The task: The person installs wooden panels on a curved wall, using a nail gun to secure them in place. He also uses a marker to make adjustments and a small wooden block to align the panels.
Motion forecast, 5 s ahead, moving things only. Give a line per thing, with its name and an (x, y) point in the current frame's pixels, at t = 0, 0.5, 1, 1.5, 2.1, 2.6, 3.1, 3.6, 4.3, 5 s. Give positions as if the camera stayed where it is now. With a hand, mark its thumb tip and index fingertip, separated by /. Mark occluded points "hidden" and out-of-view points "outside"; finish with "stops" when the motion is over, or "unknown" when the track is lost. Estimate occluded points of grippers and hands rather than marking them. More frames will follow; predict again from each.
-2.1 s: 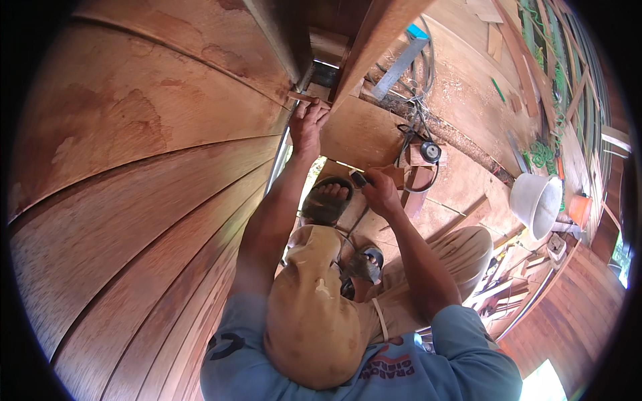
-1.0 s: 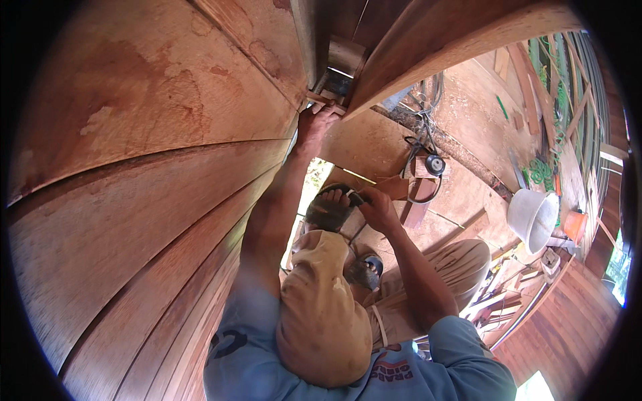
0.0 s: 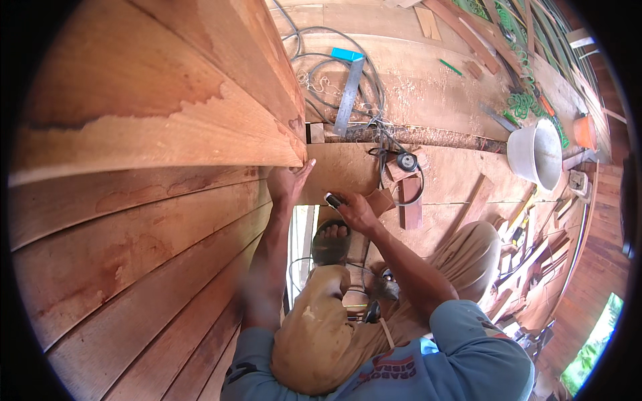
black marker: (334, 200) (351, 193) (357, 195) (349, 189) (313, 182) (305, 188) (305, 189) (305, 190) (303, 189) (312, 192)
left hand: (309, 164)/(297, 164) (309, 162)/(299, 162) (288, 165)/(291, 162) (285, 150)/(285, 148) (296, 158)/(297, 155) (283, 153)/(291, 157) stops
right hand: (339, 205)/(333, 194) (353, 198)/(347, 189) (357, 197)/(353, 190) (345, 191)/(345, 183) (312, 187)/(315, 158) (304, 190)/(305, 161) (302, 191)/(307, 160) (302, 191)/(313, 161) (299, 190)/(310, 158) (311, 195)/(316, 164)

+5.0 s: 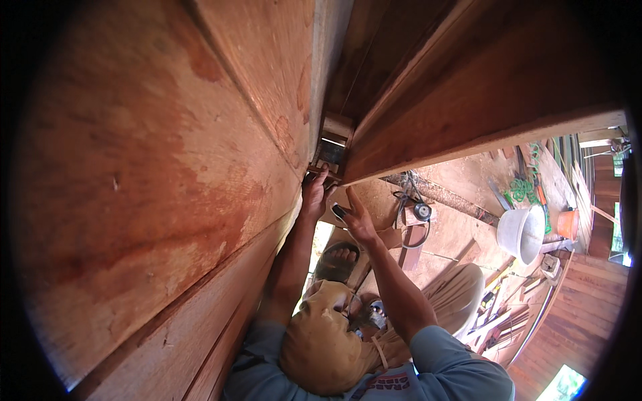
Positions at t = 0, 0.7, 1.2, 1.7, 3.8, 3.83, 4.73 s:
black marker: (339, 212) (353, 240) (382, 245) (376, 250) (364, 256) (364, 255) (368, 220)
left hand: (324, 166)/(326, 169) (325, 169)/(325, 171) (349, 218)/(342, 213) (371, 248)/(366, 232) (329, 177)/(333, 178) (329, 178)/(333, 179) (327, 175)/(326, 175)
right hand: (340, 213)/(349, 187) (354, 241)/(351, 231) (381, 247)/(386, 240) (376, 251)/(382, 244) (366, 258)/(363, 250) (366, 258)/(363, 250) (367, 223)/(367, 218)

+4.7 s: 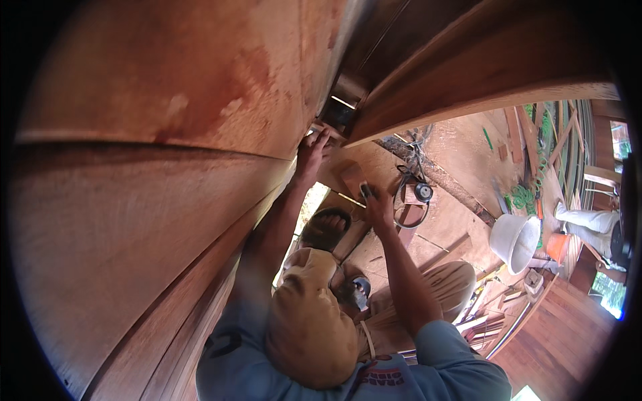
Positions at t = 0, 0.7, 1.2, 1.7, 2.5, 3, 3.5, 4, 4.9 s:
small wooden block: (326, 131) (330, 133) (329, 135) (330, 136) hidden hidden (329, 170) (328, 151) (328, 132)
black marker: (366, 190) (341, 157) (336, 159) (334, 161) (358, 194) (345, 200) (341, 192) (337, 180) (352, 218)
left hand: (331, 134)/(329, 134) (333, 125)/(335, 123) (335, 126)/(336, 128) (336, 124)/(335, 126) (329, 149)/(328, 152) (342, 186)/(336, 186) (339, 179)/(328, 172) (324, 151)/(335, 158) (333, 138)/(331, 133)
right hand: (365, 192)/(365, 187) (337, 155)/(339, 143) (334, 156)/(336, 143) (334, 161)/(337, 144) (357, 194)/(356, 180) (343, 203)/(347, 196) (342, 197)/(339, 185) (341, 182)/(338, 164) (354, 221)/(353, 211)

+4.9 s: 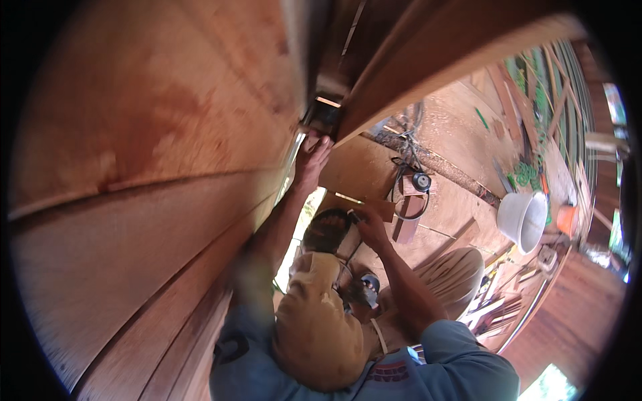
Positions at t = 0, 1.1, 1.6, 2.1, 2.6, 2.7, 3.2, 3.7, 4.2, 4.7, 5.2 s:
small wooden block: (317, 134) hidden hidden hidden (308, 136) (308, 137) (308, 136) (307, 133) (311, 138) (311, 138) (337, 176)
black marker: (353, 217) (346, 214) (347, 216) (347, 216) (347, 216) (347, 217) (346, 216) (342, 188) (326, 174) (324, 174) (352, 174)
left hand: (322, 140)/(321, 134) (307, 138)/(312, 132) (310, 138)/(312, 133) (312, 138)/(316, 134) (312, 138)/(314, 133) (313, 138)/(312, 132) (314, 138)/(316, 134) (314, 138)/(318, 134) (315, 139)/(319, 132) (314, 138)/(318, 134) (335, 167)/(334, 165)
right hand: (355, 219)/(354, 209) (349, 216)/(348, 206) (350, 222)/(348, 208) (350, 221)/(348, 207) (351, 222)/(349, 209) (350, 221)/(349, 209) (350, 222)/(348, 208) (344, 189)/(350, 167) (325, 176)/(336, 147) (327, 175)/(331, 147) (355, 178)/(353, 157)

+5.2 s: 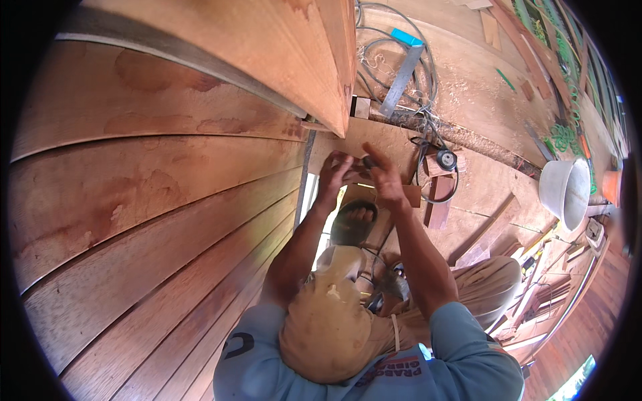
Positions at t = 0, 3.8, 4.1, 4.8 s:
black marker: (368, 162) (475, 167) (477, 170) (493, 177)
right hand: (370, 167)/(367, 145) (478, 176)/(470, 164) (481, 177)/(471, 162) (498, 187)/(486, 169)

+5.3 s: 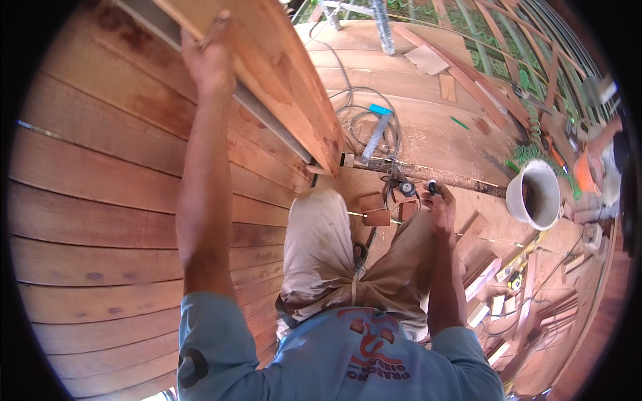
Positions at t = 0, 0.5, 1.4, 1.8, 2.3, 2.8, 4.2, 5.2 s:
black marker: (432, 187) (478, 220) (518, 252) (514, 177) (532, 123) (541, 147) hidden (372, 154)
orange nail gun: (556, 155) (556, 155) (556, 155) (556, 155) (556, 155) (552, 150) (517, 98) (376, 140)
green coiled air hose: (527, 155) (527, 155) (527, 155) (527, 155) (527, 155) (527, 155) (518, 162) (483, 149)
left hand: (229, 11)/(206, 3) (228, 8)/outside (259, 69)/(262, 66) (310, 77)/(308, 76) (349, 79)/(341, 78) (343, 77)/(332, 76) (231, 58)/(208, 58) (257, 70)/(238, 65)
right hand: (436, 192)/(430, 184) (479, 219)/(475, 216) (517, 253)/(518, 244) (514, 181)/(512, 173) (532, 125)/(532, 123) (544, 152)/(552, 147) (518, 112)/(523, 105) (378, 157)/(380, 153)

